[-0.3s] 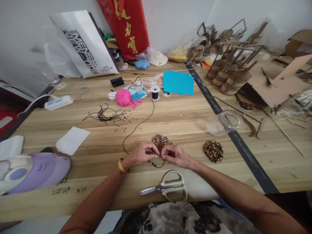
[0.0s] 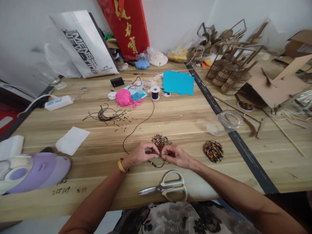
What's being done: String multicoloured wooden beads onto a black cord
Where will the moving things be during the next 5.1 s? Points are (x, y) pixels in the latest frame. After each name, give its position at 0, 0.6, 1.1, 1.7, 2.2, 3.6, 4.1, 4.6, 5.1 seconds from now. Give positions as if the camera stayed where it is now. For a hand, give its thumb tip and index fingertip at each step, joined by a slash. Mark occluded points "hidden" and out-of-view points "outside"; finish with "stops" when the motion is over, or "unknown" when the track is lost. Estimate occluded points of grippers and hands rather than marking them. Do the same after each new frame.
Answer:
left hand: (158, 157)/(158, 156) (159, 157)/(158, 156) (159, 157)/(159, 156) (159, 157)/(160, 156) (160, 158)/(159, 155) (160, 154)/(158, 155) (154, 146)/(154, 148) (156, 150)/(157, 152) (156, 150)/(157, 152)

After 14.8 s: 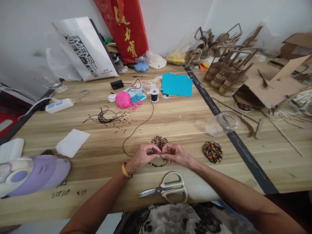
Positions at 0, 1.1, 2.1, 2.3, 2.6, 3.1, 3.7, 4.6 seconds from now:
left hand: (161, 156)/(161, 155) (159, 154)/(158, 155) (160, 160)/(160, 159) (161, 163)/(161, 164) (157, 163)/(157, 166) (154, 152)/(153, 155) (151, 146)/(152, 148) (152, 147)/(153, 149)
right hand: (161, 157)/(163, 155) (161, 164)/(161, 160) (165, 157)/(166, 157) stops

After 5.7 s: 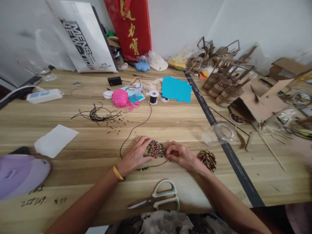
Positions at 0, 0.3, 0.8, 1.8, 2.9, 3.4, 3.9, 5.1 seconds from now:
black cord with strung beads: (146, 168) (146, 168) (152, 167) (146, 169) (145, 169) (155, 168) (157, 170) (152, 167)
left hand: (153, 158)/(155, 141) (154, 158)/(156, 143) (157, 160)/(161, 156) (150, 152)/(150, 154) (146, 151)/(148, 151) (158, 163)/(158, 164) (163, 161)/(163, 164) (162, 154)/(162, 155)
right hand: (167, 156)/(168, 158) (166, 155)/(166, 156) (169, 160)/(168, 162) (170, 164)/(170, 165) (168, 162)/(169, 161) (168, 163)/(168, 164) (166, 163)/(166, 163) (168, 159)/(167, 161)

